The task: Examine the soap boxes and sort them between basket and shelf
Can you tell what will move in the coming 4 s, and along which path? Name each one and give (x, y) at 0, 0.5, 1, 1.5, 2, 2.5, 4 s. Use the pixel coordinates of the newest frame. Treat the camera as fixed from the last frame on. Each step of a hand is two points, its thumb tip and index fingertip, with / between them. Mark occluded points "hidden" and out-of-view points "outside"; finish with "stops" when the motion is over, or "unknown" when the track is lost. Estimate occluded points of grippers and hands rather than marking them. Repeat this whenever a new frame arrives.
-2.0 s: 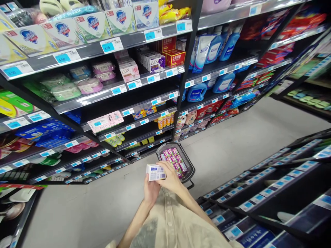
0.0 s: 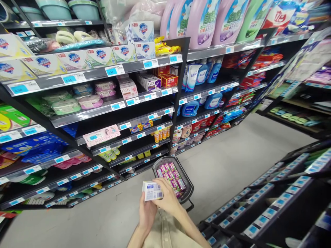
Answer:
white and yellow Safeguard soap box: (153, 191) (153, 191) (152, 191) (152, 191) (154, 188) (157, 179) (148, 180)
left hand: (144, 191)/(153, 186) (145, 191)/(153, 185) (146, 192)/(153, 185) (144, 191)/(154, 184) (146, 189)/(155, 184) (164, 189)/(146, 172) (142, 182)/(149, 177)
right hand: (157, 198)/(152, 182) (156, 199)/(152, 182) (156, 198)/(152, 182) (157, 198)/(152, 182) (157, 196)/(154, 179) (155, 190)/(162, 173) (153, 189)/(157, 171)

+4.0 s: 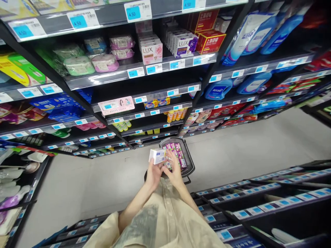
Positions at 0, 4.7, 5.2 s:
left hand: (153, 158)/(159, 154) (158, 175)/(155, 174) (154, 180)/(153, 175)
right hand: (163, 165)/(168, 151) (164, 182)/(166, 182) (178, 168)/(179, 171)

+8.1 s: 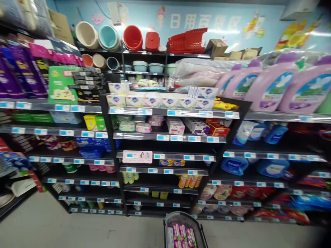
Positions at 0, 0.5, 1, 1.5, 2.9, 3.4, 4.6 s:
white and yellow Safeguard soap box: hidden hidden outside (72, 247) (73, 245) outside outside

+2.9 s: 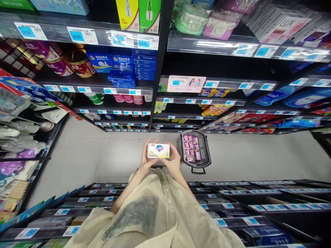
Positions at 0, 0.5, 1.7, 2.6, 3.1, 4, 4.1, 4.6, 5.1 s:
white and yellow Safeguard soap box: (159, 150) (159, 152) (175, 155) (174, 153) (173, 153) (170, 153) (169, 154) (165, 155) (169, 156)
left hand: (158, 159)/(151, 139) (161, 160)/(154, 144) (164, 158)/(166, 149) (162, 157)/(165, 147) (163, 157)/(164, 147) (164, 157)/(163, 146) (164, 157)/(163, 147) (165, 163)/(158, 144) (164, 163)/(160, 144)
right hand: (158, 158)/(166, 144) (162, 159)/(167, 145) (184, 153)/(167, 150) (182, 151)/(166, 146) (180, 151)/(166, 147) (182, 152)/(166, 147) (181, 155)/(165, 148) (167, 154)/(171, 147) (180, 154)/(176, 150)

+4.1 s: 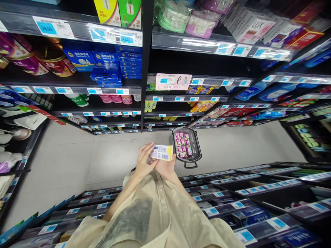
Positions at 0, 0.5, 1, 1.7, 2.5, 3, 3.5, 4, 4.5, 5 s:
white and yellow Safeguard soap box: (161, 152) (158, 154) (161, 155) (160, 156) (160, 152) (153, 156) (145, 153) stops
left hand: (157, 157)/(155, 146) (157, 162)/(149, 144) (157, 163)/(152, 144) (156, 163)/(152, 146) (156, 159)/(153, 146) (146, 156)/(152, 147) (137, 150)/(152, 150) (134, 150)/(151, 149) stops
right hand: (173, 152)/(157, 147) (159, 153)/(163, 146) (172, 152)/(168, 148) (171, 152)/(167, 149) (169, 153)/(167, 148) (151, 163)/(156, 148) (153, 158)/(154, 146) stops

